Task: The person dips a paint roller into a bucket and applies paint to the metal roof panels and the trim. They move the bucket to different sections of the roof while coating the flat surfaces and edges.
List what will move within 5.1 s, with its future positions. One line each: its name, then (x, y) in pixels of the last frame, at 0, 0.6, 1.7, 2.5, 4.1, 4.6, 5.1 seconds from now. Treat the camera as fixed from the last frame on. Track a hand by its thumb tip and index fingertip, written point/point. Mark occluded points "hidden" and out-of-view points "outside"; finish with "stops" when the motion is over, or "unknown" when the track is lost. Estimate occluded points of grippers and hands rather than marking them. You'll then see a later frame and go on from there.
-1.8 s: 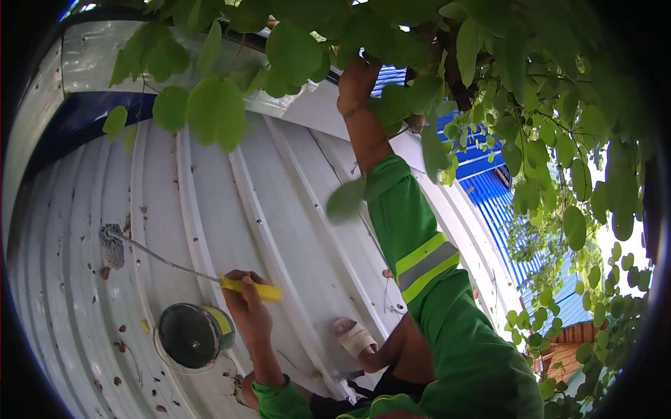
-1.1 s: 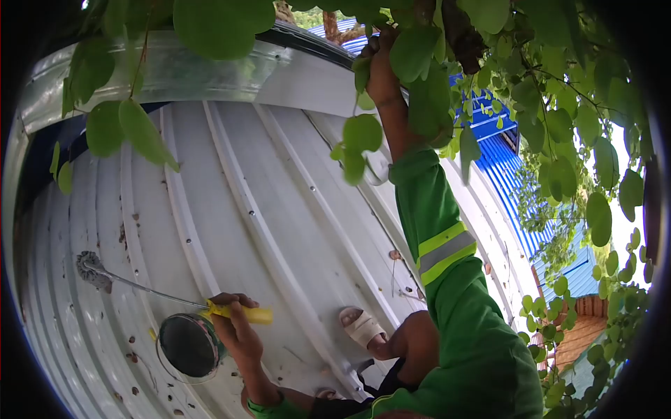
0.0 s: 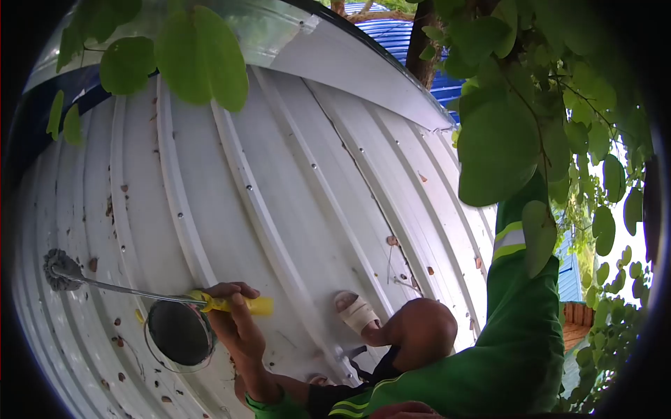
paint roller with yellow handle: (155, 296) (169, 293) (282, 195) (321, 206) hidden (270, 211) (268, 207)
left hand: (235, 294)/(235, 288) (251, 302)/(252, 294) (139, 299)/(169, 286) unknown
right hand: (454, 72)/(451, 64) (421, 62)/(419, 52) (328, 246)/(327, 235) (371, 224)/(369, 219) unknown

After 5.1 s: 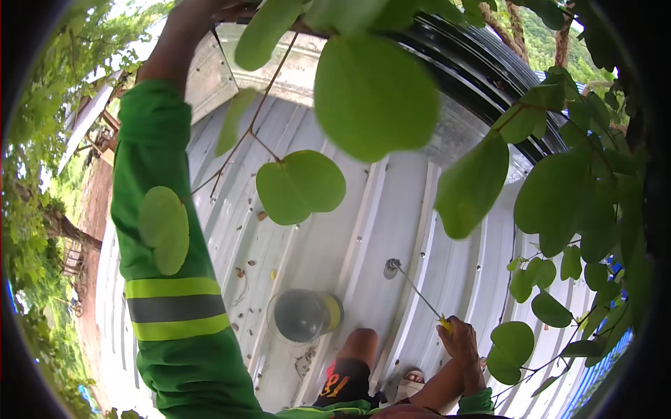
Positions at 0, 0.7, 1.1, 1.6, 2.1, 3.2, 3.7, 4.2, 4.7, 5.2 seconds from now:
paint roller with yellow handle: (423, 297) (352, 322) (303, 319) (303, 318) (303, 314) (321, 320) (330, 317) (329, 299) (326, 316) (449, 247)
dark paint bucket with yellow label: (306, 315) (306, 315) (306, 315) (306, 315) (306, 315) (306, 315) (305, 311) (297, 292) (296, 298) (296, 298)
left hand: outside (278, 351)/(257, 341) (286, 356)/(259, 342) (283, 357)/(260, 342) (283, 358)/(258, 343) (265, 326)/(271, 320) (265, 321)/(271, 319) (266, 315)/(270, 311) (260, 324)/(265, 318) (289, 357)/(278, 343)
right hand: (440, 327)/(448, 325) (384, 342)/(386, 329) (315, 321)/(316, 319) (310, 318)/(311, 311) (310, 315)/(312, 312) (354, 323)/(345, 317) (364, 325)/(360, 317) (359, 324)/(356, 321) (357, 334)/(348, 336) (442, 297)/(453, 278)

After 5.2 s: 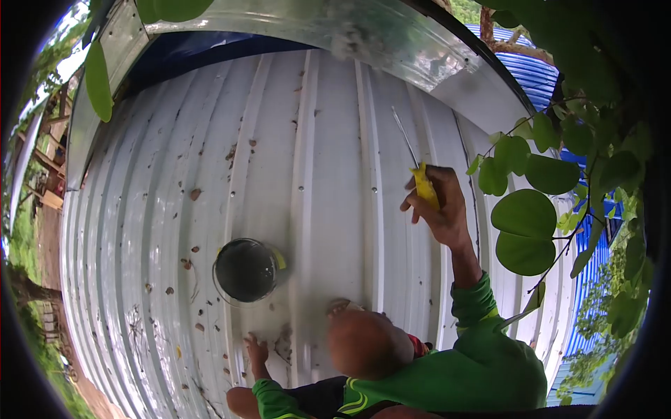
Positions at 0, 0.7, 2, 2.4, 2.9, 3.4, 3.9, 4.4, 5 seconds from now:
paint roller with yellow handle: (404, 134) (468, 126) (298, 25) (459, 91) (450, 91) (455, 106) (468, 146) (272, 63) (406, 94)
right hand: (414, 198)/(420, 170) (489, 164)/(492, 151) (313, 37)/(318, 24) (496, 133)/(497, 117) (483, 129)/(485, 114) (483, 152)/(484, 142) (490, 187)/(490, 177) (324, 102)/(315, 81) (451, 140)/(447, 121)

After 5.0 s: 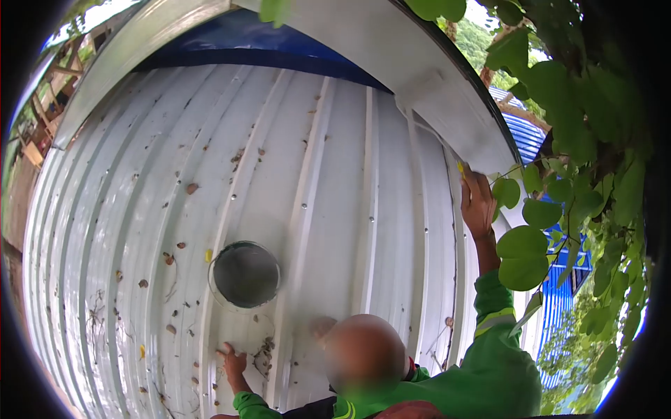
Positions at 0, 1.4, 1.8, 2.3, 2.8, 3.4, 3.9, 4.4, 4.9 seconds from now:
paint roller with yellow handle: (438, 138) (395, 65) (338, 20) (349, 52) (240, 15) (334, 37) outside (262, 18) (232, 34)
right hand: (466, 180)/(467, 165) (436, 110)/(431, 91) (386, 59)/(380, 38) (394, 94)/(390, 72) (288, 40)/(282, 24) (377, 76)/(373, 58) (320, 17)/(305, 3) (312, 45)/(315, 37) (254, 62)/(249, 67)

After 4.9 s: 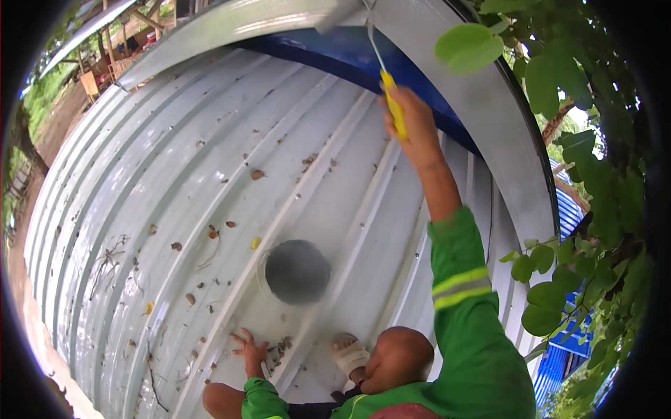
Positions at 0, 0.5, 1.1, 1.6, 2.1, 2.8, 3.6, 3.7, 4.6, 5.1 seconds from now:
paint roller with yellow handle: (377, 54) (384, 46) (351, 49) (317, 48) (337, 71) (358, 44) (416, 99) (408, 94) (472, 166) (469, 168)
right hand: (392, 89)/(382, 90) (399, 74)/(389, 75) (343, 81)/(339, 84) (303, 74)/(310, 71) (331, 101)/(336, 96) (362, 54)/(372, 57) (415, 120)/(422, 119) (409, 114)/(415, 116) (464, 194)/(464, 196) (462, 189)/(462, 195)

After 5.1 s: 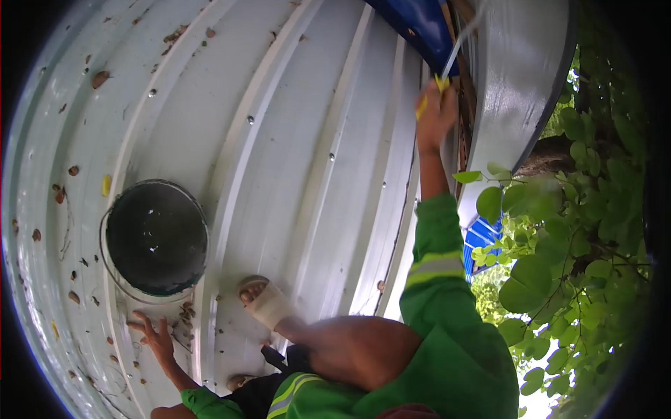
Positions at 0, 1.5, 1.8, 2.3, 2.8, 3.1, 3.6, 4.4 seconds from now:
paint roller with yellow handle: (453, 58) (432, 221) (434, 194) (435, 161) (443, 139) (443, 160) (422, 81) (522, 67)
left hand: (161, 320)/(136, 311) (153, 324)/(139, 319) (151, 320)/(138, 322) (151, 333)/(138, 333) (151, 329)/(138, 328) (152, 328)/(139, 326) (156, 319)/(135, 312) (169, 329)/(136, 317)
right hand: (434, 84)/(429, 91) (415, 221)/(413, 229) (420, 186)/(415, 191) (433, 147)/(416, 144) (451, 123)/(433, 108) (444, 139)/(429, 132) (400, 51)/(383, 42) (516, 132)/(526, 124)

